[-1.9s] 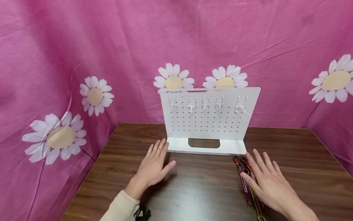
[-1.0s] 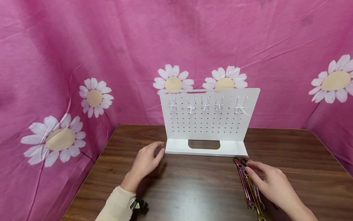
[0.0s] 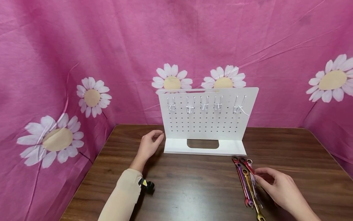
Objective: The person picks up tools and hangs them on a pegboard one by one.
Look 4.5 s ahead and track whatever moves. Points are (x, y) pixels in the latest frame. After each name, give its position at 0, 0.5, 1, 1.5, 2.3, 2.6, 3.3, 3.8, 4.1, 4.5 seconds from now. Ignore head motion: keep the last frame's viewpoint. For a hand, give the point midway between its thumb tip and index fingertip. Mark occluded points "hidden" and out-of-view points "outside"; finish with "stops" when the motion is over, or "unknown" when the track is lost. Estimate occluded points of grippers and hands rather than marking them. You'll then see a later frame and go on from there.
red combination wrench: (259, 181) (259, 181) (259, 181) (260, 180) (261, 181) (263, 182) (256, 172) (242, 167) (235, 164) (227, 161)
left hand: (165, 135) (166, 124) (169, 121) stops
right hand: (261, 177) (265, 181) (264, 179) (263, 182) (263, 181) (265, 181) (259, 174) (246, 169) (238, 166) (229, 163)

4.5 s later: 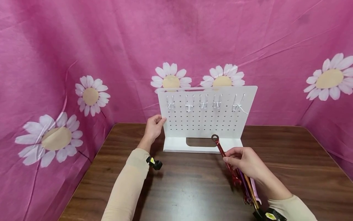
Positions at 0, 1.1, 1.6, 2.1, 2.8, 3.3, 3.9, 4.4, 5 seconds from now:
red combination wrench: (226, 160) (206, 148) (198, 143) (190, 139) (177, 133) (173, 129) (172, 128) (172, 123) (172, 118)
right hand: (228, 162) (209, 150) (201, 145) (192, 140) (179, 133) (176, 130) (174, 127) (175, 121) (178, 121)

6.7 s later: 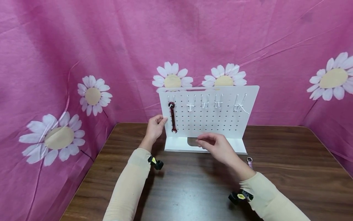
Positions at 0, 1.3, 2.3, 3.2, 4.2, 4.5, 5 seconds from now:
gold combination wrench: (252, 191) (252, 191) (252, 191) (253, 192) (253, 191) (253, 187) (245, 179)
right hand: (201, 142) (236, 156) (252, 177) (255, 184) (254, 185) (254, 180) (248, 173)

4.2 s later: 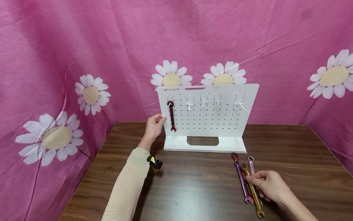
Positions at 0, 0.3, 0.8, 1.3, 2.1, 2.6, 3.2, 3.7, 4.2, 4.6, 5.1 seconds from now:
gold combination wrench: (253, 190) (252, 186) (245, 179) (234, 171) (218, 160) (210, 153) (201, 145) (197, 138) (193, 134) (192, 132) (192, 131)
right hand: (253, 184) (254, 179) (248, 173) (236, 163) (220, 152) (212, 146) (204, 138) (200, 132) (196, 127) (194, 126) (195, 124)

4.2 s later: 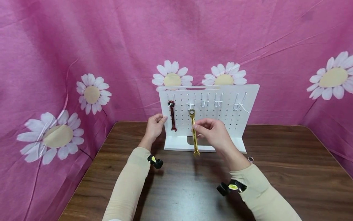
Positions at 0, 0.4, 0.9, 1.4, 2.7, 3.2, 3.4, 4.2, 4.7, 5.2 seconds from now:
gold combination wrench: (194, 133) (193, 132) (193, 130) (192, 124) (190, 117) stops
right hand: (197, 127) (195, 126) (195, 124) (195, 119) (202, 120) (206, 126) (209, 128) (221, 137) (227, 142) (232, 148)

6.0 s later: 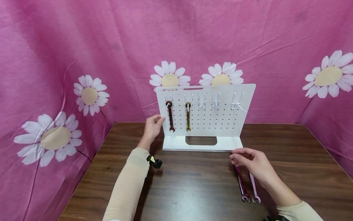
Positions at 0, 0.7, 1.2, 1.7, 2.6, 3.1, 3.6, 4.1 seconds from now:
purple combination wrench: (239, 180) (239, 180) (239, 180) (240, 180) (244, 181) (243, 177) (239, 169) (234, 163)
right hand: (238, 155) (242, 166) (244, 175) (244, 180) (245, 180) (245, 176) (242, 167) (237, 161)

